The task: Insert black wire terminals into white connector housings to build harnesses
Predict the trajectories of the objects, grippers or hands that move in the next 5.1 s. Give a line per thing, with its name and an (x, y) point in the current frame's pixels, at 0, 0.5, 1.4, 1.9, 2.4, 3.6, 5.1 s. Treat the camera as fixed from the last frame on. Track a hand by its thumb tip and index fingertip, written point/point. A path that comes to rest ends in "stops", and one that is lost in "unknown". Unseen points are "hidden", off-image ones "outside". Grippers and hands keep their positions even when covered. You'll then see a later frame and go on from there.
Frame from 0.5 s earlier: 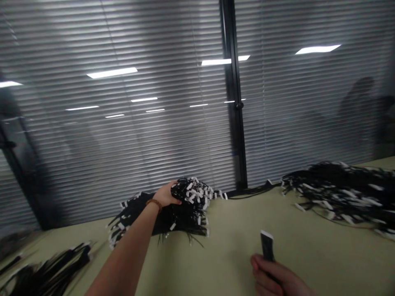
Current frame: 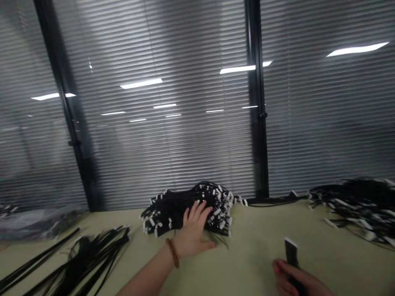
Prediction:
black wire harness with white connectors: (287, 237) (277, 208) (246, 213) (247, 202) (240, 201) (189, 254) (203, 261)
left hand: (213, 244)/(213, 208) outside outside/(216, 244) (96, 233)/(112, 185) (177, 269)/(192, 267) (201, 243)/(200, 239) (210, 242)/(218, 245)

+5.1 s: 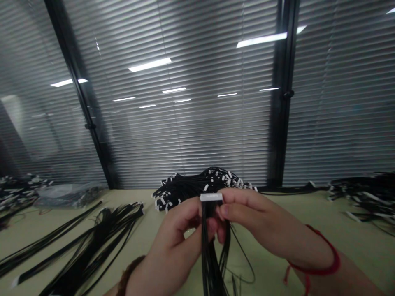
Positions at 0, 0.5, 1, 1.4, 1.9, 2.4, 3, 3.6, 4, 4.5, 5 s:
black wire harness with white connectors: (213, 238) (209, 230) (214, 226) (249, 213) (235, 217) (217, 221) (176, 174) (143, 175) (177, 178) (204, 178) (211, 234)
left hand: (221, 222)/(230, 226) (212, 208)/(216, 203) (207, 213)/(215, 192) (214, 219)/(211, 219) (220, 217)/(221, 220) (227, 219)/(222, 212) (162, 173)/(163, 189) (112, 161)/(109, 170) (136, 168)/(132, 168) (153, 174)/(151, 179) (202, 219)/(212, 239)
right hand: (214, 211)/(219, 226) (217, 212)/(209, 215) (215, 211)/(208, 214) (242, 184)/(243, 188) (233, 201)/(230, 197) (211, 218)/(207, 191) (300, 155)/(251, 175) (245, 175)/(213, 204) (263, 195)/(246, 160) (346, 144)/(327, 147) (218, 198)/(217, 202)

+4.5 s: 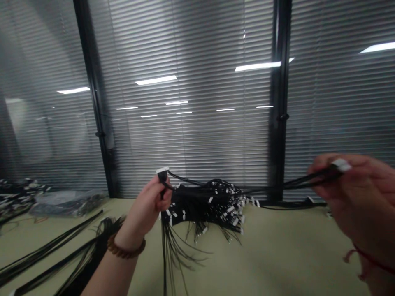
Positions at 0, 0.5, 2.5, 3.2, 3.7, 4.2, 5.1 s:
black wire harness with white connectors: (222, 189) (231, 240) (228, 279) (231, 274) outside (216, 291) outside
left hand: (172, 183)/(170, 188) (222, 226)/(231, 245) (222, 233)/(217, 249) unknown
right hand: (337, 166)/(324, 167) (237, 207)/(234, 211) (216, 282)/(221, 292) (220, 263)/(222, 273) outside (224, 291)/outside (220, 292)/outside

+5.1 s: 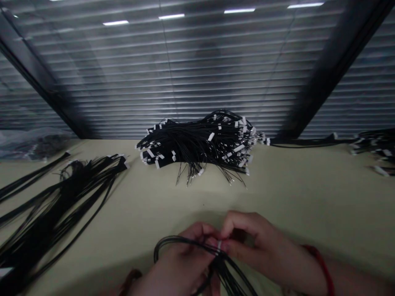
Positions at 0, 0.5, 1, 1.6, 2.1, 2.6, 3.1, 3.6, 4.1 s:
black wire harness with white connectors: (213, 255) (204, 232) (212, 244) (220, 269) (220, 259) (221, 270) (222, 276) (224, 284) (218, 261)
left hand: (224, 243)/(223, 246) (199, 218)/(198, 203) (209, 234)/(204, 215) (225, 254)/(223, 242) (216, 241)/(217, 232) (224, 258)/(222, 249) (228, 265)/(225, 259) (231, 264)/(229, 257) (221, 248)/(219, 236)
right hand: (218, 243)/(223, 246) (260, 290)/(243, 266) (307, 279)/(258, 251) (242, 266)/(236, 281) unknown

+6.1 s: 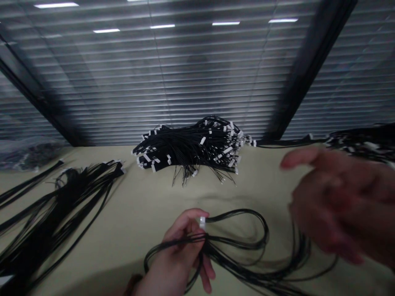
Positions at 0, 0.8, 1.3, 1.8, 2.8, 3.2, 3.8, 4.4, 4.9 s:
black wire harness with white connectors: (213, 243) (216, 268) (219, 269) (203, 231) (213, 247) (212, 245) (213, 254) (218, 269) (210, 245)
left hand: (209, 232)/(207, 222) (213, 249)/(218, 240) (217, 251)/(221, 243) (197, 221)/(196, 209) (212, 232)/(206, 222) (210, 231)/(207, 221) (212, 241)/(214, 232) (218, 246)/(222, 243) (209, 232)/(207, 223)
right hand: (279, 201)/(271, 215) (238, 242)/(234, 257) (236, 245)/(230, 258) (267, 264)/(248, 271) (343, 182)/(335, 195) unknown

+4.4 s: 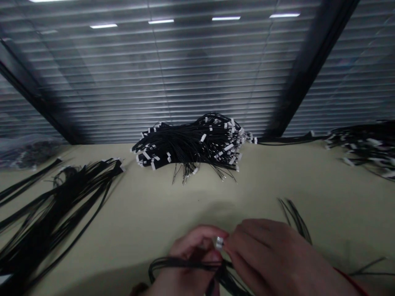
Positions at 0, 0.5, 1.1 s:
black wire harness with white connectors: (219, 267) (211, 243) (214, 251)
left hand: (219, 244)/(224, 241) (210, 230)/(208, 221) (214, 233)/(214, 228)
right hand: (238, 245)/(232, 262) (245, 254)/(240, 270) (241, 261)/(229, 266)

